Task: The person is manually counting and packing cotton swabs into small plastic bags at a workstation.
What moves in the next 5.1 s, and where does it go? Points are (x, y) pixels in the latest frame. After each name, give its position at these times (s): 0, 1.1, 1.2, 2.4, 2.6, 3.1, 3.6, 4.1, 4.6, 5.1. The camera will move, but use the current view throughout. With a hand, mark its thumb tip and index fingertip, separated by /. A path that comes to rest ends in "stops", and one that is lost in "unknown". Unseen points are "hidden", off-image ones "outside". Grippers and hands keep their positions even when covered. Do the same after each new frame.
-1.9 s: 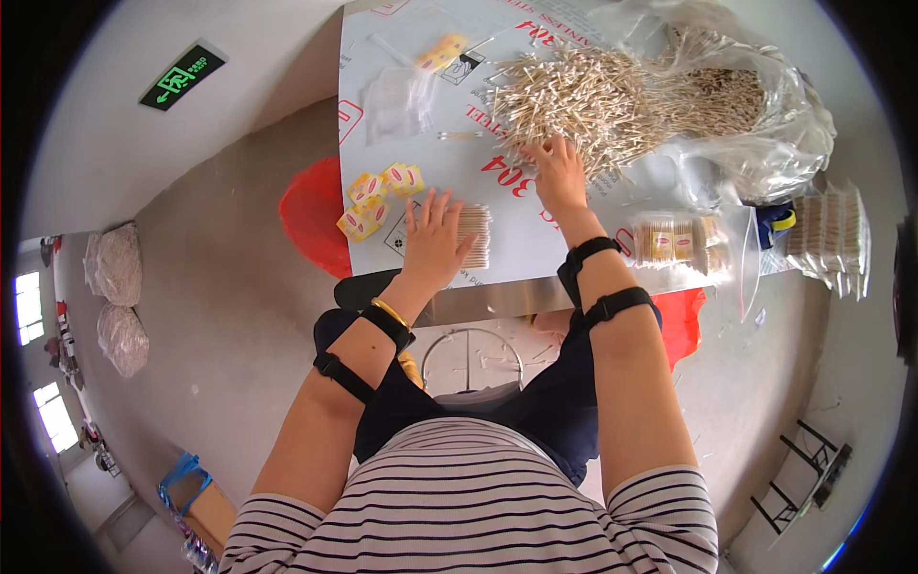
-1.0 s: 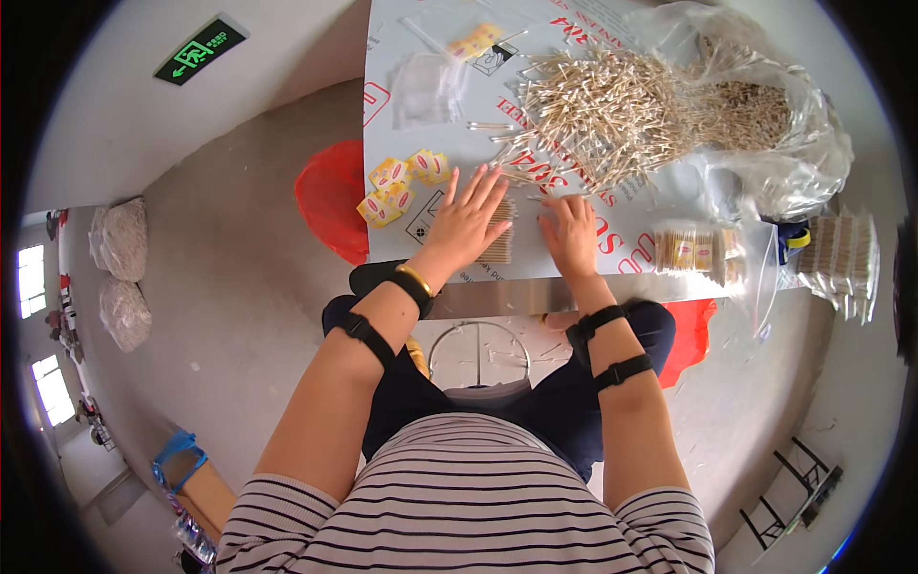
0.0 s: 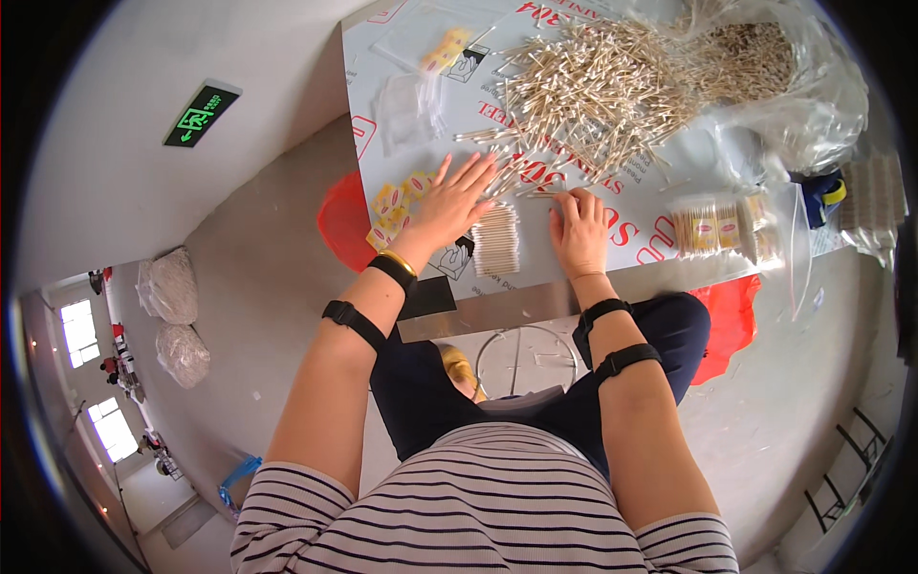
cotton swab: hidden hidden hidden (495, 164) (484, 148) (748, 305) hidden hidden hidden hidden
cotton swab: hidden hidden hidden hidden hidden hidden (478, 196) (477, 197) (624, 253) hidden
left hand: (492, 202)/(492, 163) (518, 201)/(489, 151) (519, 198)/(488, 148) (493, 168)/(490, 168) (487, 151)/(480, 149) (740, 321)/(741, 300) (453, 178)/(460, 163) (455, 197)/(455, 191) (628, 255)/(633, 240) (448, 194)/(451, 179)

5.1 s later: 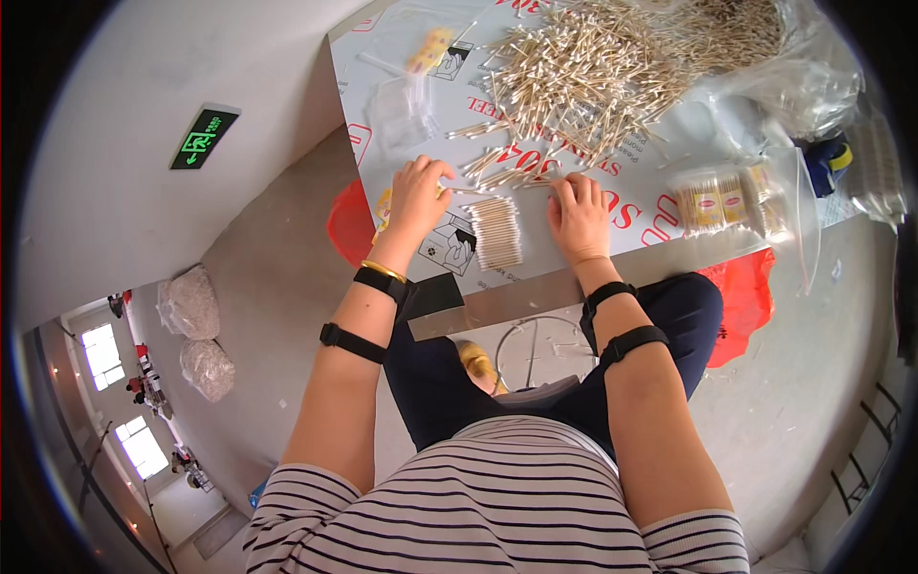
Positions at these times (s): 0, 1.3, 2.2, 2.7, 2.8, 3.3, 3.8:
left hand: (447, 192)/(449, 177) (476, 181)/(482, 159) (464, 154)/(461, 152) (461, 166)/(464, 164) stops

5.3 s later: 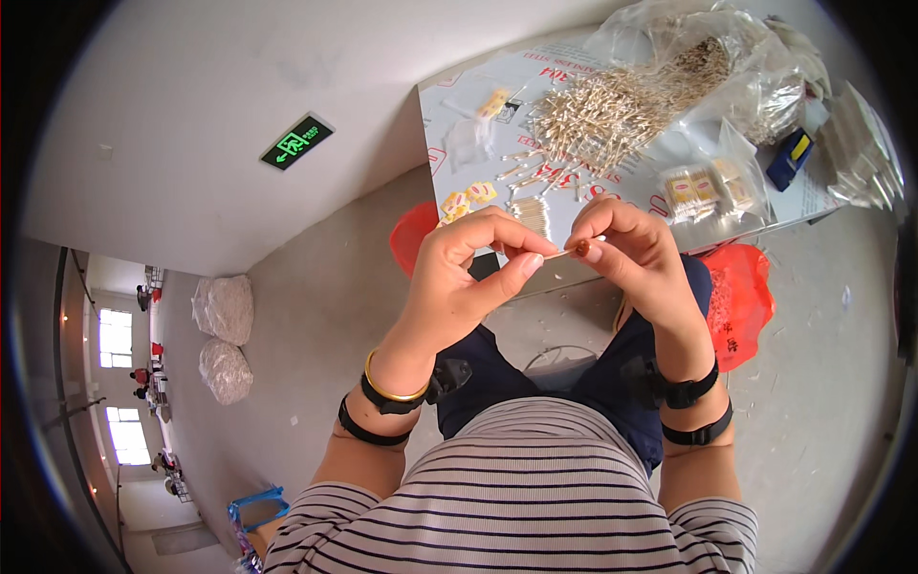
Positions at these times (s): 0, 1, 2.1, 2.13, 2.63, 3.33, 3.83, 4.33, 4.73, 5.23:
cotton swab with brown tip: (565, 253) (727, 276) hidden hidden hidden hidden hidden hidden hidden hidden
left hand: (533, 265)/(542, 253) (584, 350)/(584, 278) (502, 230)/(497, 229) (504, 228)/(498, 227) (515, 227)/(507, 225) (518, 180)/(516, 169) (531, 188)/(528, 181) (524, 190)/(524, 187) (527, 190)/(526, 171) (531, 196)/(526, 171)
right hand: (579, 253)/(570, 243) (719, 281)/(715, 280) (598, 257)/(599, 254) (595, 258)/(596, 254) (583, 236)/(584, 237) (575, 212)/(575, 201) (568, 195)/(568, 186) (561, 197)/(561, 190) (564, 198)/(563, 190) (589, 190)/(588, 184)

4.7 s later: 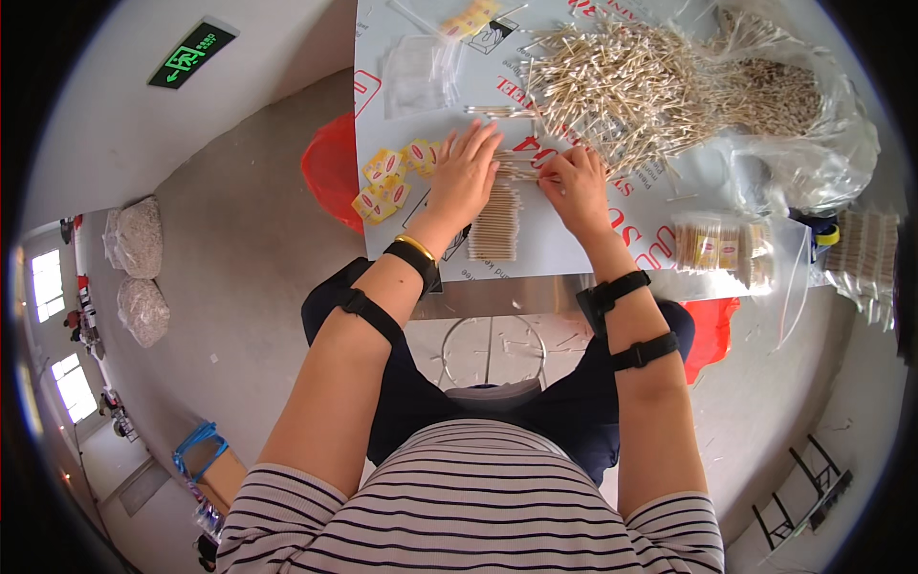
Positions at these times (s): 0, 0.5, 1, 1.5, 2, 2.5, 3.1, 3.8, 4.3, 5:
row of aligned cotton swabs: (495, 221) (494, 214) (495, 215) (494, 210) (495, 209) (494, 208) stops
left hand: (495, 162)/(501, 135) (498, 168)/(498, 130) (504, 175)/(495, 130) (514, 185)/(495, 136) (519, 190)/(510, 141) (520, 195)/(510, 143) (503, 186)/(483, 134) (517, 192)/(504, 140) (514, 188)/(498, 137) (498, 159)/(473, 114)
right hand: (544, 182)/(547, 174) (581, 180)/(583, 173) (507, 155)/(507, 148) (528, 148)/(529, 144) (555, 157)/(554, 150) (547, 146)/(547, 143) (547, 176)/(551, 146) (555, 145)/(551, 131) (530, 138)/(523, 129) (503, 152)/(500, 122)

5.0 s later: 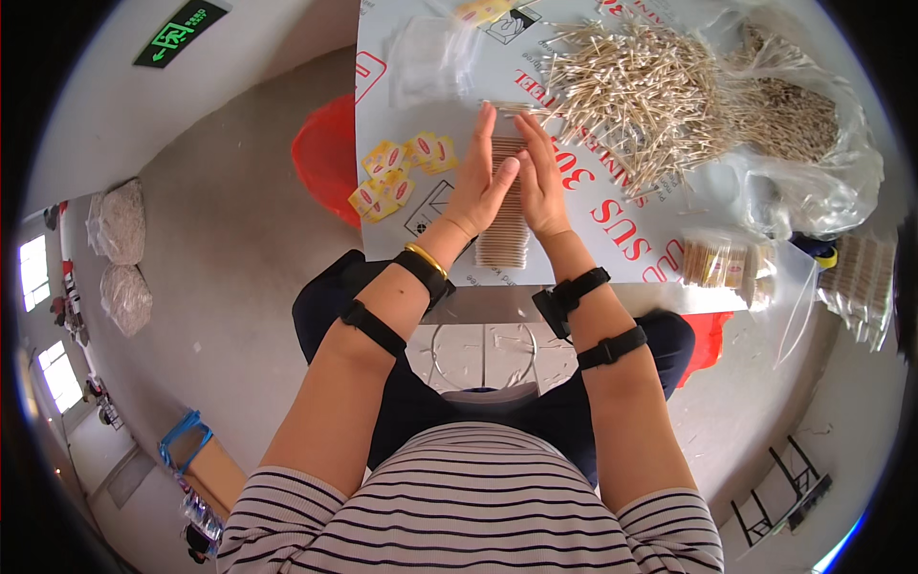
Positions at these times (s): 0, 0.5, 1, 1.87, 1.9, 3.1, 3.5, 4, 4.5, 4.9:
left hand: (517, 162)/(489, 108) (520, 174)/(513, 124) (514, 184)/(514, 136) (517, 209)/(518, 159) (517, 209)/(518, 159) (506, 237)/(490, 177) (535, 137)/(523, 92) (533, 149)/(517, 99) (528, 156)/(514, 103) (521, 159)/(509, 107)
right hand: (520, 152)/(517, 119) (580, 196)/(576, 164) (553, 227)/(559, 190) stops

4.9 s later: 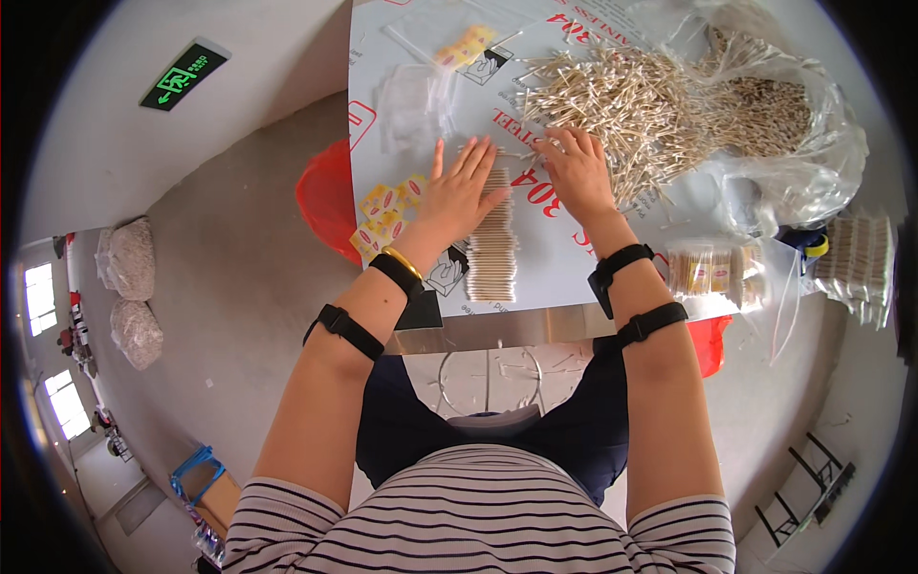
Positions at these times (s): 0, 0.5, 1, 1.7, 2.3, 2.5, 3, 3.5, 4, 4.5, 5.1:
left hand: (506, 193)/(491, 145) (512, 206)/(500, 157) (500, 184)/(482, 139) (511, 197)/(504, 144) (500, 199)/(496, 149) (497, 200)/(494, 153) (499, 186)/(490, 143) (493, 165)/(477, 127) (493, 162)/(470, 121) (466, 187)/(469, 162) (456, 189)/(453, 158)
right hand: (549, 160)/(541, 144) (511, 146)/(509, 141) (561, 150)/(558, 141) (563, 151)/(564, 143) (533, 152)/(535, 148) (520, 131)/(521, 127) (536, 140)/(522, 135) (528, 153)/(516, 134) (491, 154)/(491, 120) (495, 150)/(490, 145) (516, 145)/(502, 138)

